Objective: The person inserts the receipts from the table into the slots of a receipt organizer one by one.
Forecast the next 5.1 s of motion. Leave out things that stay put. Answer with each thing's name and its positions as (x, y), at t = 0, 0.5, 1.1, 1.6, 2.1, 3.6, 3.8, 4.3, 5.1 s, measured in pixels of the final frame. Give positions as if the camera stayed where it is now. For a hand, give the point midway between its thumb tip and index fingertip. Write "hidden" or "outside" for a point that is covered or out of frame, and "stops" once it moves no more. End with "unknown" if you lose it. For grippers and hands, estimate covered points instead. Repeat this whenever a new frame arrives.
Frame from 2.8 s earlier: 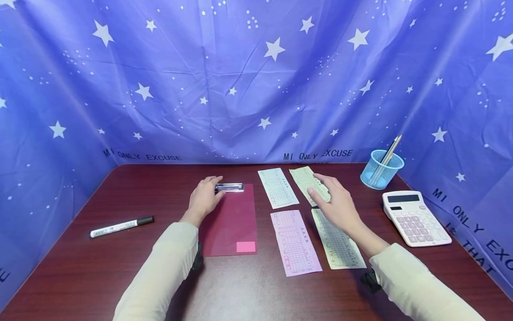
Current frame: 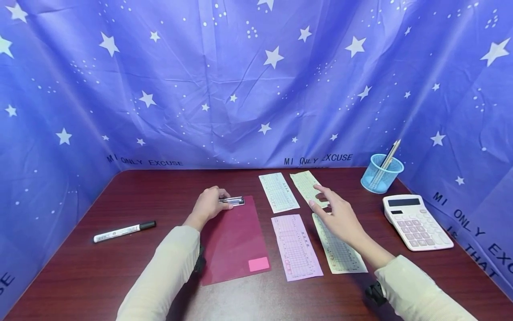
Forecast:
right hand: (317, 195) (316, 197) (315, 198) (314, 199) (312, 202) (314, 201) (313, 201) (307, 206) (305, 207)

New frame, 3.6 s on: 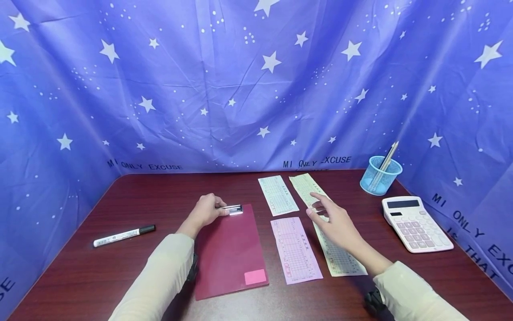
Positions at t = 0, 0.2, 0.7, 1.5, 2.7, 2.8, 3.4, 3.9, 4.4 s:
right hand: (313, 203) (311, 203) (306, 208) stops

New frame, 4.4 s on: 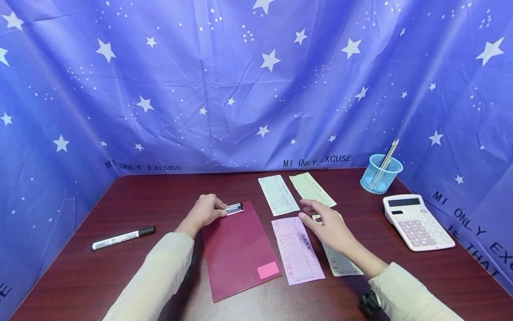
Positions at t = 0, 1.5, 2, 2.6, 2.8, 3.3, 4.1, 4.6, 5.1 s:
pink receipt: (297, 250) (297, 250) (300, 248) (298, 246) (299, 247) (300, 240) (295, 234) (285, 219) (256, 239)
right hand: (305, 209) (306, 241) (304, 240) (308, 237) (312, 240) (311, 238) (319, 235) (309, 212) (274, 223)

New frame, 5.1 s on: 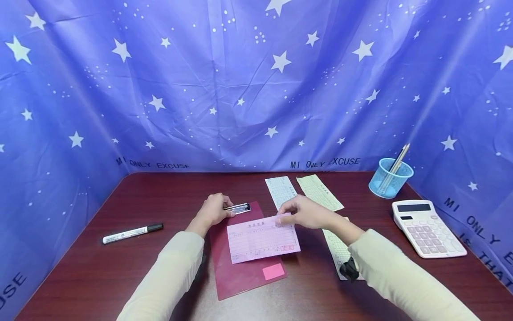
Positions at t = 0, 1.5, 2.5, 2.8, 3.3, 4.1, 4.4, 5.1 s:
pink receipt: (263, 239) (240, 240) (235, 228) (236, 230) (235, 230) (236, 229) (235, 229) (235, 225)
right hand: (281, 224) (258, 234) (252, 224) (251, 227) (249, 229) (254, 227) (253, 227) (251, 223)

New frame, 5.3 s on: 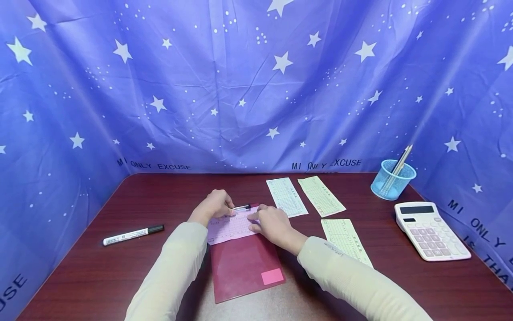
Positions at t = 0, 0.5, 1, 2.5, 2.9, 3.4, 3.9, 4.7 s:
right hand: (252, 224) (251, 222) (257, 224) (345, 224) (361, 244) (361, 254) (360, 252) (370, 253)

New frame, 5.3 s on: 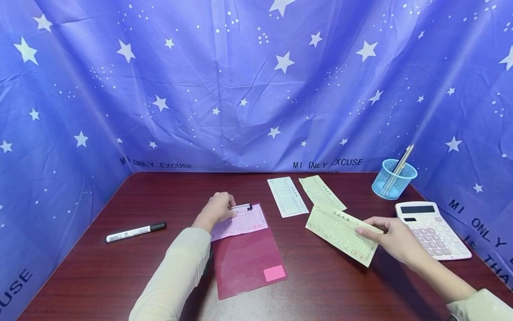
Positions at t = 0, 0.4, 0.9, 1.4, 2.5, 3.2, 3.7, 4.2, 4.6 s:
pale yellow receipt: (343, 234) (324, 227) (291, 227) (268, 234) (243, 233) (243, 233) (241, 233) stops
right hand: (362, 232) (343, 222) (307, 220) (281, 224) (255, 218) (258, 220) (253, 231) stops

